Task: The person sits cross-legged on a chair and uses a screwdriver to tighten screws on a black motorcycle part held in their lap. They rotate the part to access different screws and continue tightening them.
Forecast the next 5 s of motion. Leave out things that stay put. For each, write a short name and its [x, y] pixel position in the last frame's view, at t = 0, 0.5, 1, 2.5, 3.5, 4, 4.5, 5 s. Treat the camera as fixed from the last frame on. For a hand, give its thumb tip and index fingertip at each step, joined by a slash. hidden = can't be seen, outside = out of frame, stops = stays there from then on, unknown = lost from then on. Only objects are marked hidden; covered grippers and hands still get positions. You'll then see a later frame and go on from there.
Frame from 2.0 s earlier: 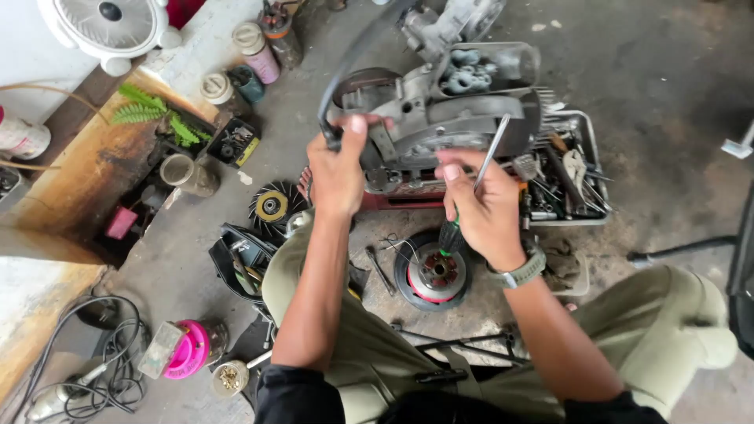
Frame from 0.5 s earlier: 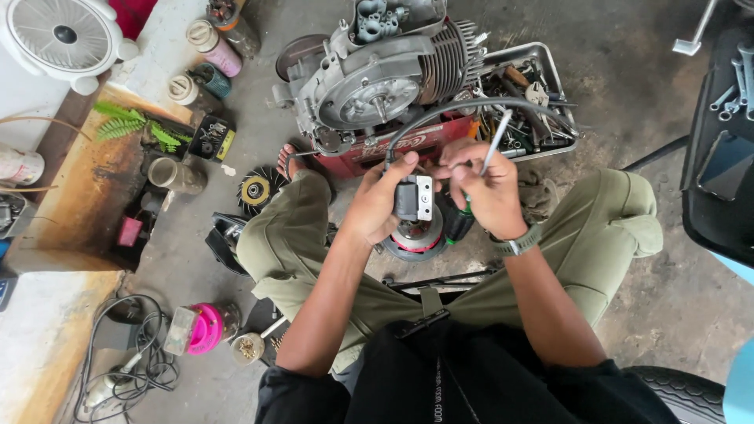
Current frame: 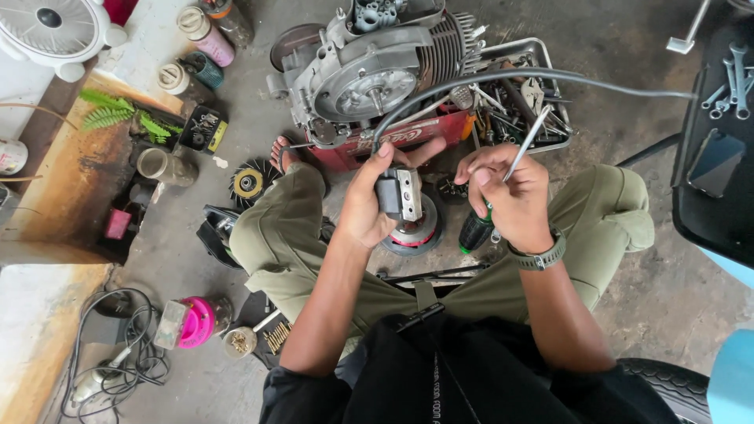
black ignition coil with cable: [397, 194] [388, 209] [414, 199] [426, 217] [320, 221] [319, 226] [317, 215] [322, 214]
green and black screwdriver: [492, 200] [499, 189] [482, 228] [515, 257] [554, 151] [471, 193] [463, 203] [462, 205]
left hand: [392, 143]/[414, 164] [377, 165]/[396, 177] [393, 153]/[419, 162] [442, 240]/[423, 185] [330, 236]/[318, 204] [326, 239]/[316, 214] [327, 224]/[312, 204] [331, 223]/[316, 204]
right hand: [479, 170]/[476, 171] [515, 141]/[509, 135] [462, 186]/[450, 179] [457, 226]/[471, 212] [549, 99]/[562, 105] [467, 188]/[466, 187] [460, 200]/[463, 199] [463, 201]/[466, 198]

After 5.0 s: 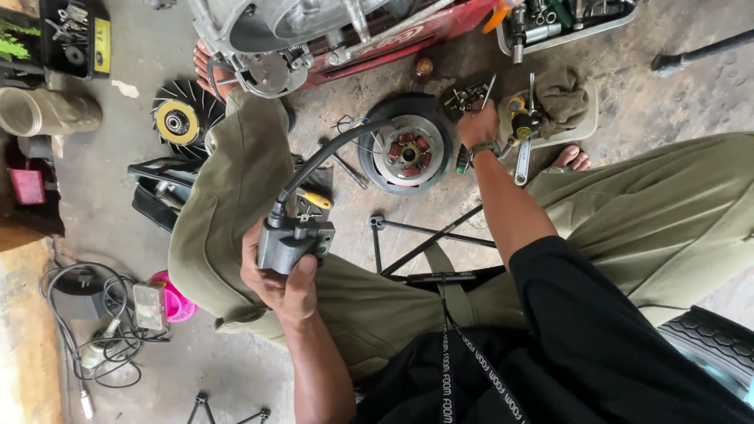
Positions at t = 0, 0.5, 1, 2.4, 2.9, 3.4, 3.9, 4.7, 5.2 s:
black ignition coil with cable: [291, 244] [293, 244] [306, 235] [256, 279] [487, 60] [424, 81] [438, 99] [445, 107] [448, 109]
left hand: [308, 259]/[277, 223] [308, 259]/[279, 223] [323, 250]/[297, 217] [285, 347]/[186, 191] [504, 117]/outside [440, 132]/outside [451, 151]/outside [458, 159]/[444, 9] [463, 159]/[449, 17]
right hand: [471, 114]/[476, 110] [469, 136]/[488, 128] [457, 129]/[485, 115] unknown

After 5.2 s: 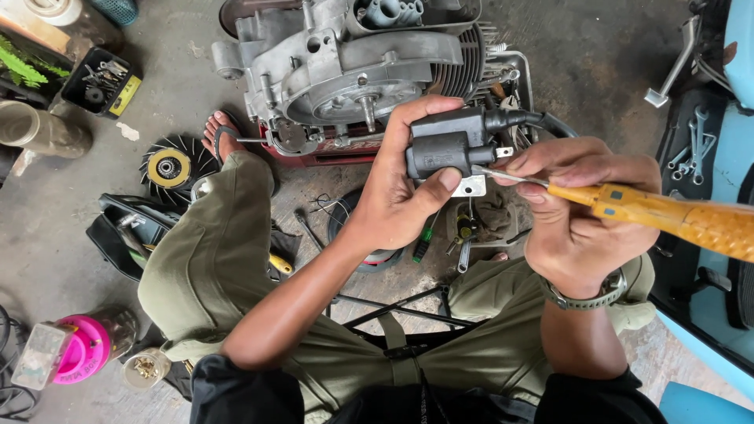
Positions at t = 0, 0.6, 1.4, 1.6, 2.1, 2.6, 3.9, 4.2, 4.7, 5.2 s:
black ignition coil with cable: [448, 146] [446, 145] [435, 139] [432, 138] [434, 139] [434, 140] [433, 142] [434, 142] [432, 141] [441, 148]
large yellow-handled screwdriver: [624, 204] [629, 195] [573, 252] [552, 260] [557, 260] [537, 265] [561, 258] [544, 269] [538, 266] [569, 269]
left hand: [453, 170]/[453, 107] [452, 171]/[452, 105] [445, 161]/[435, 99] [444, 161]/[431, 101] [445, 167]/[433, 101] [447, 167]/[429, 107] [445, 167]/[428, 104] [448, 169]/[427, 107] [447, 167]/[426, 106] [452, 182]/[436, 112]
right hand: [526, 179]/[568, 172] [530, 178]/[570, 165] [505, 205]/[528, 192] [489, 202]/[504, 193] [495, 205]/[515, 196] [490, 205]/[512, 202] [499, 206]/[521, 197] [492, 206]/[518, 202] [490, 203]/[509, 198] [510, 212]/[536, 206]

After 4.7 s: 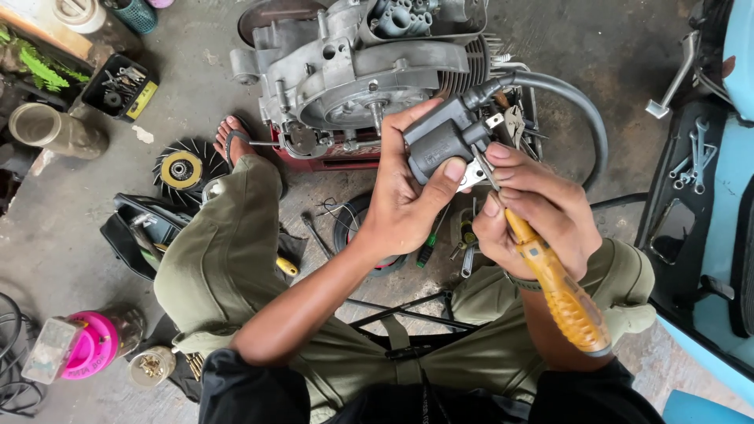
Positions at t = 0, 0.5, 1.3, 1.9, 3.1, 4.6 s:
black ignition coil with cable: [442, 141] [450, 148] [458, 144] [455, 140] [459, 142] [461, 151]
large yellow-handled screwdriver: [542, 259] [572, 261] [633, 245] [663, 224] [624, 263] [629, 225]
left hand: [456, 166]/[437, 109] [461, 180]/[446, 114] [467, 180]/[456, 104] [464, 174]/[452, 98] [467, 178]/[449, 104] [460, 183]/[458, 90]
right hand: [497, 199]/[515, 195] [516, 208]/[540, 201] [537, 197]/[567, 189] [569, 187]/[594, 182] [554, 205]/[581, 199] [534, 184]/[558, 176]

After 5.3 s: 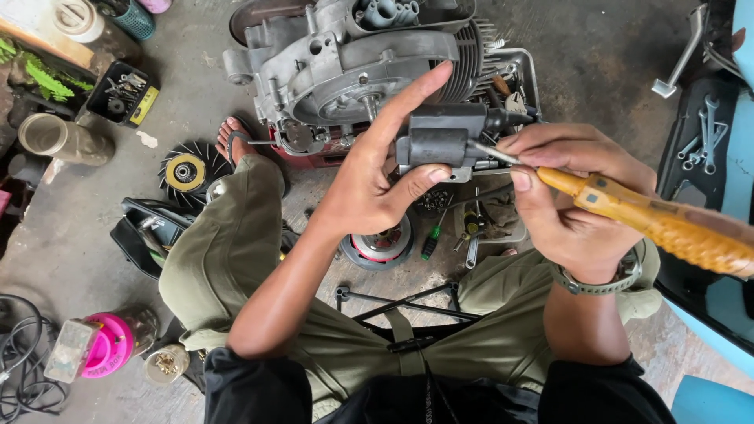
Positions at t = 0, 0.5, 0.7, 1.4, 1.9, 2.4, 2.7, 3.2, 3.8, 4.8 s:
black ignition coil with cable: [443, 138] [442, 137] [444, 139] [450, 165] [451, 167] [458, 170] [453, 169] [445, 163] [435, 159] [427, 157]
large yellow-handled screwdriver: [613, 200] [629, 204] [626, 209] [601, 199] [590, 190] [621, 161] [615, 195] [584, 225] [560, 238] [561, 226]
left hand: [446, 169]/[437, 77] [447, 168]/[442, 101] [447, 168]/[448, 110] [464, 190]/[474, 129] [463, 195]/[471, 132] [474, 197]/[482, 134] [468, 189]/[478, 129] [460, 184]/[462, 121] [454, 177]/[444, 116] [447, 175]/[437, 114]
right hand: [517, 169]/[536, 160] [537, 167]/[562, 157] [527, 171]/[552, 164] [501, 173]/[518, 166] [501, 171]/[514, 165] [529, 161]/[544, 150] [519, 182]/[532, 167] [499, 192]/[516, 175] [479, 189]/[496, 176] [473, 193]/[488, 180]

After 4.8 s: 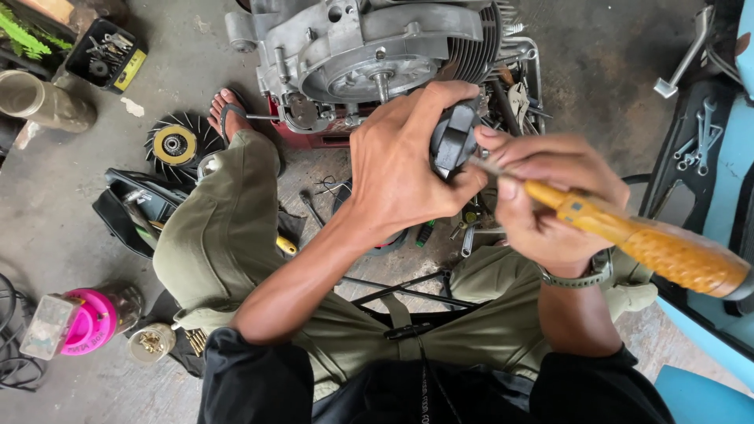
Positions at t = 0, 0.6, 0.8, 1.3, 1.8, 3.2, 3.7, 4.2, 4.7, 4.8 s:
black ignition coil with cable: [454, 139] [452, 136] [424, 137] [327, 153] [332, 158] [342, 161] [343, 161] [346, 163] [339, 168] [334, 167]
large yellow-handled screwdriver: [595, 218] [631, 144] [651, 144] [490, 160] [472, 159] [467, 152] [470, 160] [497, 157] [516, 155] [489, 157]
left hand: [472, 160]/[471, 93] [462, 153]/[468, 87] [430, 149]/[425, 100] [345, 165]/[321, 123] [348, 166]/[326, 128] [356, 173]/[339, 137] [358, 172]/[340, 135] [360, 173]/[343, 139] [357, 179]/[334, 138] [351, 178]/[329, 138]
right hand: [503, 179]/[520, 166] [539, 149]/[545, 137] [563, 135]/[566, 127] [463, 139]/[468, 138] [460, 133]/[457, 133] [454, 133]/[457, 124] [458, 142]/[459, 136] [480, 141]/[477, 136] [486, 135]/[488, 131] [462, 143]/[468, 136]

